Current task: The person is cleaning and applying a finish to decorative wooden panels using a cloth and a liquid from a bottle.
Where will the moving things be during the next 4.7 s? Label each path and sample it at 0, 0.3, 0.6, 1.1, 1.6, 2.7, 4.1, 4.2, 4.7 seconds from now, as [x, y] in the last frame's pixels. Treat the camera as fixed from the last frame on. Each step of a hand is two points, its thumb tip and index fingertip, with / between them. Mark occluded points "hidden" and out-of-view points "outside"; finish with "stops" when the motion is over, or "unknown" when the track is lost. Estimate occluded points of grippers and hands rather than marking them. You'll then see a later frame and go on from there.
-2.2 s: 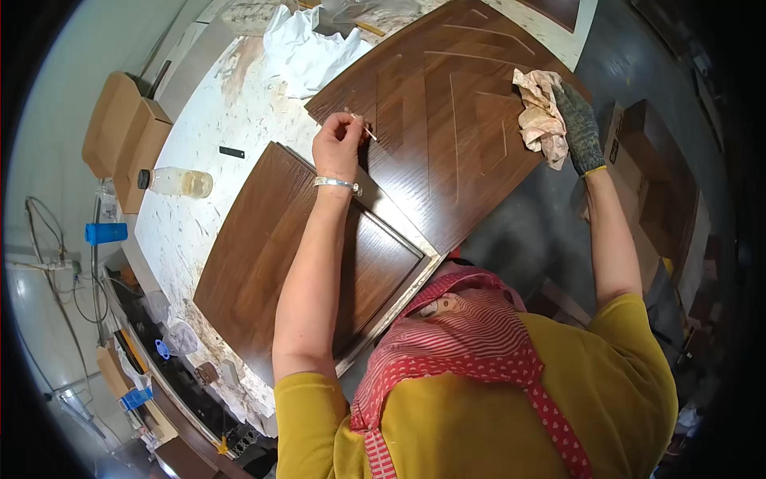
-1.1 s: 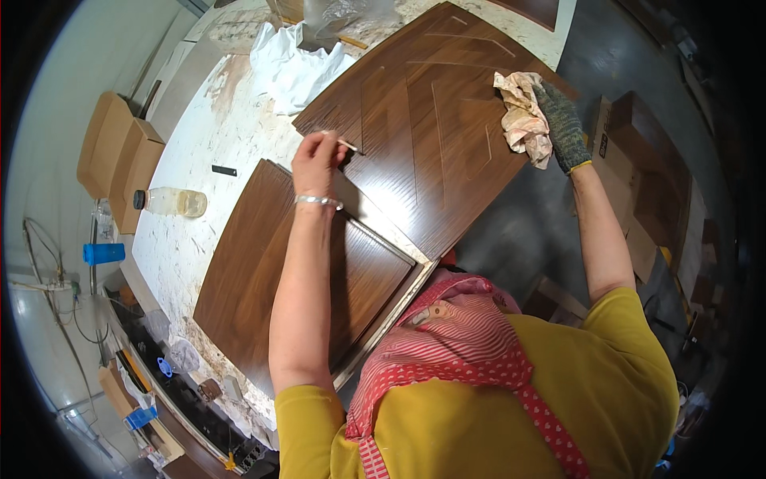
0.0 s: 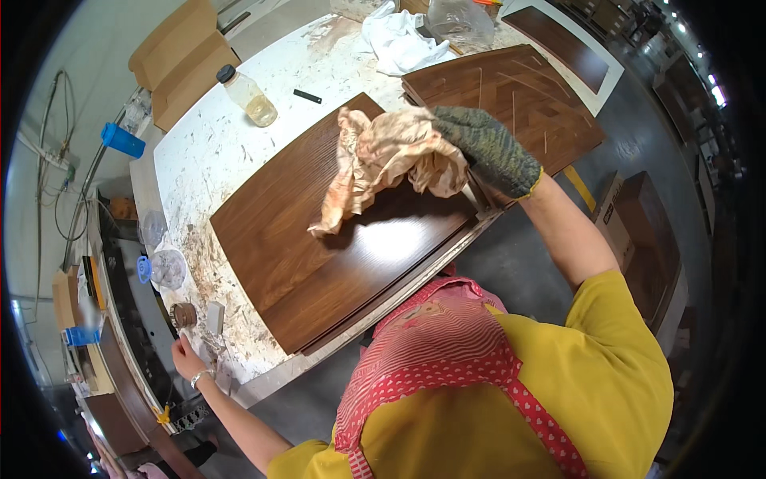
stained beige cloth rag: [385, 156] [372, 223] [429, 214] [486, 83] [485, 95] [554, 145] [552, 119] [577, 123] [533, 162]
left hand: [184, 332]/[186, 340] [341, 239]/[333, 200] [403, 217]/[399, 194] [421, 122]/[431, 101] [420, 130]/[430, 108] unknown
right hand: [445, 146]/[421, 126] [414, 227]/[384, 218] [457, 222]/[433, 195] [489, 83]/[485, 87] [468, 119]/[467, 116] [516, 168]/[515, 148] [550, 115]/[543, 109] [588, 95]/[578, 84] [520, 133]/[513, 122]

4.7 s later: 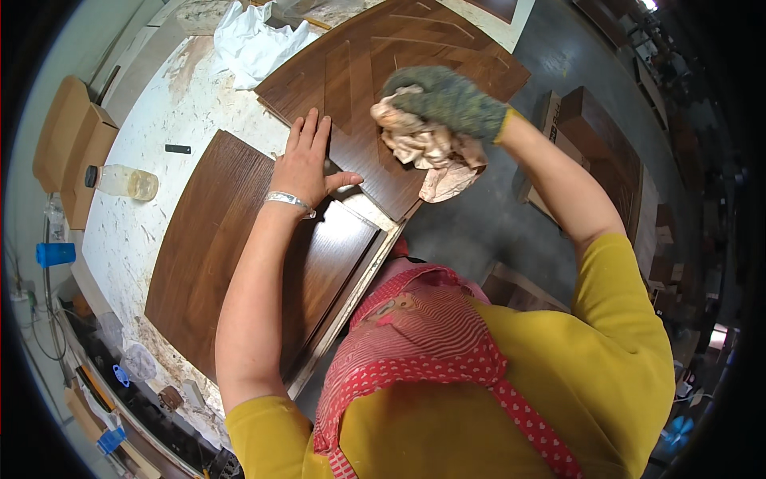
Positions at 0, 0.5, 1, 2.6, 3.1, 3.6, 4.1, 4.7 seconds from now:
stained beige cloth rag: [429, 146] [508, 173] [494, 214] [393, 172] [470, 134] [489, 85] [458, 30] [494, 59]
left hand: [356, 181]/[323, 118] [356, 181]/[325, 119] [396, 180]/[399, 150] [363, 200]/[345, 159] [371, 208]/[345, 160] [376, 213]/[349, 160] [400, 214]/[373, 156] [405, 210]/[375, 154]
right hand: [400, 117]/[391, 103] [495, 143]/[475, 147] [490, 177]/[471, 176] [397, 163]/[395, 162] [451, 106]/[441, 106] [497, 60]/[472, 58] [391, 35]/[388, 33] [516, 71]/[516, 68]

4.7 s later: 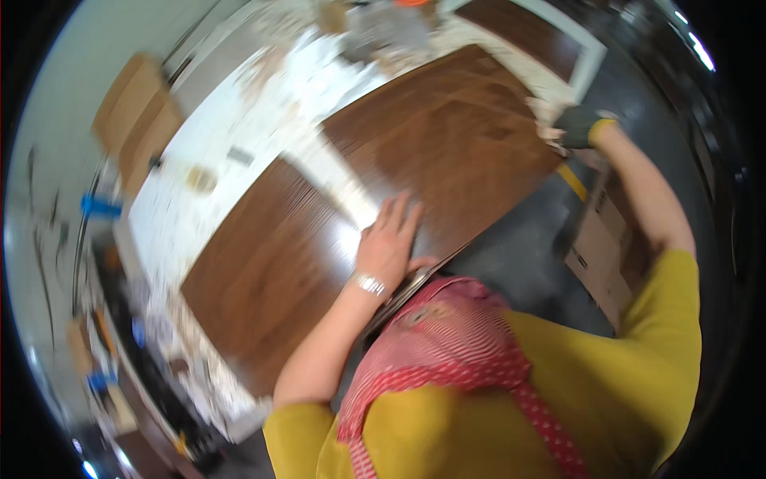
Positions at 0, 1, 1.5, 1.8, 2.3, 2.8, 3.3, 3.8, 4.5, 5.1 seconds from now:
stained beige cloth rag: [547, 125] [257, 254] [230, 249] [222, 250] [248, 319] [288, 328] [294, 329] [293, 326] [305, 334] [302, 343]
small black scraper blade: [239, 154] [239, 154] [239, 154] [239, 154] [239, 154] [239, 154] [246, 146] [237, 142] [203, 278] [202, 305]
left hand: [434, 261]/[417, 205] [229, 337]/[215, 324] [225, 340]/[218, 326] [228, 338]/[220, 325] [235, 337]/[229, 324] [292, 343]/[265, 316] [293, 348]/[267, 322] [289, 340]/[267, 320] [306, 349]/[286, 339] [305, 356]/[285, 347]
right hand: [566, 140]/[567, 137] [253, 283]/[248, 276] [197, 285]/[192, 275] [194, 293]/[189, 278] [250, 349]/[227, 343] [237, 186]/[238, 176] [254, 145]/[260, 141] [248, 145]/[251, 137] [205, 274]/[211, 267] [203, 299]/[206, 290]

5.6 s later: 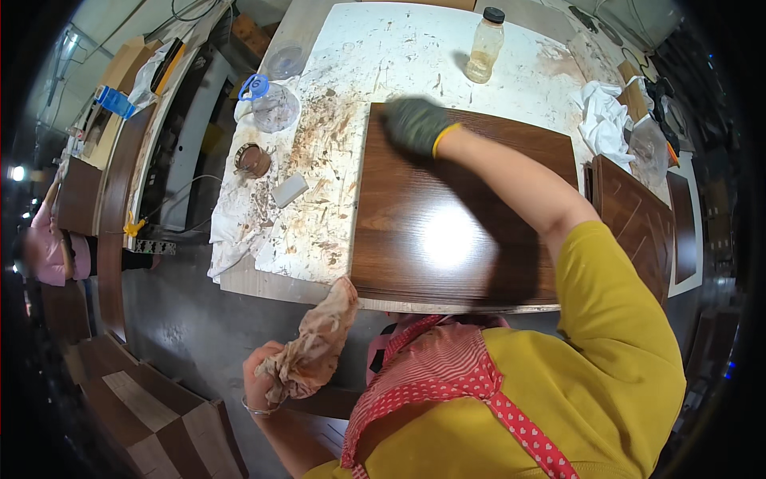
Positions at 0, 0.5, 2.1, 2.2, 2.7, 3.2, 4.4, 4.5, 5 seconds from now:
stained beige cloth rag: [314, 345] [291, 368] [272, 280] [273, 238] [381, 168] [400, 175] [548, 195] [562, 220] [539, 267]
small black scraper blade: [362, 218] [364, 305] hidden hidden [551, 249] [514, 253] [616, 236] [627, 257] [604, 241]
left hand: [268, 376]/[281, 355] [246, 360]/[242, 364] [241, 280]/[216, 247] [210, 222]/[228, 193] [364, 123]/[375, 123] [406, 187]/[406, 159] [549, 233]/[558, 209] [554, 257]/[568, 236] [536, 262]/[547, 239]
right hand: [387, 144]/[391, 143] [382, 239]/[376, 232] [435, 239]/[426, 236] [455, 282]/[446, 279] [541, 272]/[543, 254] [530, 272]/[534, 272] [610, 244]/[605, 244] [618, 258]/[612, 259] [600, 254]/[596, 252]

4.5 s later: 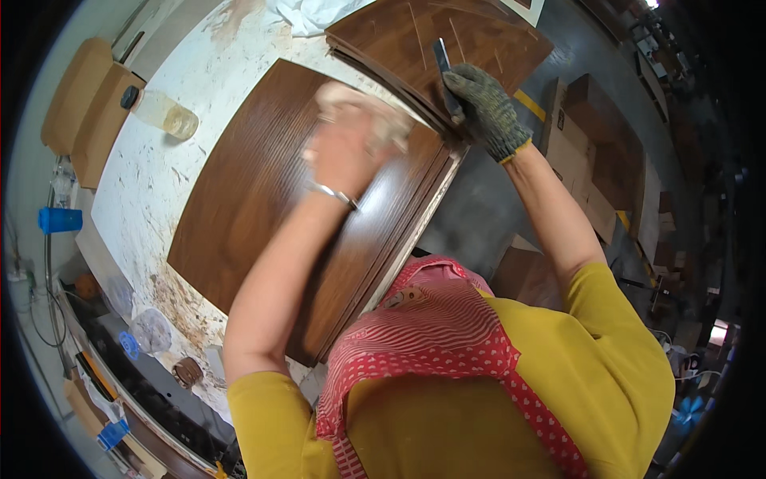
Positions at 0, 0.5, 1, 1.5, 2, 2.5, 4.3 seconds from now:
stained beige cloth rag: [359, 122] [393, 179] [231, 153] [234, 150] [286, 196] [336, 302] [273, 204]
small black scraper blade: [445, 69] [409, 87] [387, 114] [376, 142] [341, 144] [266, 118] [164, 261]
left hand: [394, 153]/[381, 125] [385, 178]/[368, 153] [239, 144]/[218, 136] [242, 143]/[220, 135] [312, 210]/[299, 190] [362, 319]/[343, 294] [177, 222]/[183, 206]
right hand: [443, 78]/[440, 84] [425, 96]/[422, 96] [412, 144]/[400, 136] [393, 139]/[392, 132] [362, 139]/[365, 130] [279, 116]/[287, 113] [287, 164]/[292, 142]

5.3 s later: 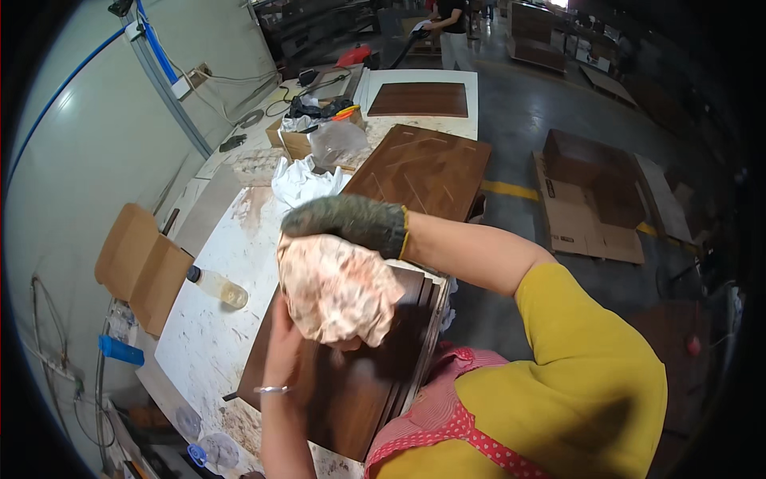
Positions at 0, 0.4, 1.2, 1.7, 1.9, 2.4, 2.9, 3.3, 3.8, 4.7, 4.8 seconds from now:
stained beige cloth rag: [337, 290] [313, 325] [343, 323] [347, 297] [336, 325] [349, 345] [350, 334] [355, 332] [359, 331] [355, 300] [369, 295]
clear bottle with black cap: [218, 287] [218, 287] [218, 287] [297, 332] [304, 363] [322, 368] [314, 368] [317, 372] [304, 362] [215, 305] [205, 297]
left hand: [311, 312]/[303, 292] [233, 301]/[256, 289] [231, 287]/[202, 293] [296, 353]/[276, 318] [309, 380]/[289, 346] [320, 386]/[306, 352] [312, 374]/[311, 350] [312, 380]/[312, 355] [301, 372]/[300, 346] [228, 312]/[210, 300] [219, 301]/[201, 296]
right hand: [297, 234]/[281, 237] [319, 294]/[307, 304] [347, 297]/[334, 303] [353, 299]/[345, 294] [333, 310]/[319, 307] [357, 323]/[345, 325] [358, 313]/[339, 316] [371, 304]/[348, 312] [374, 304]/[351, 313] [365, 285]/[349, 283] [385, 271]/[365, 275]

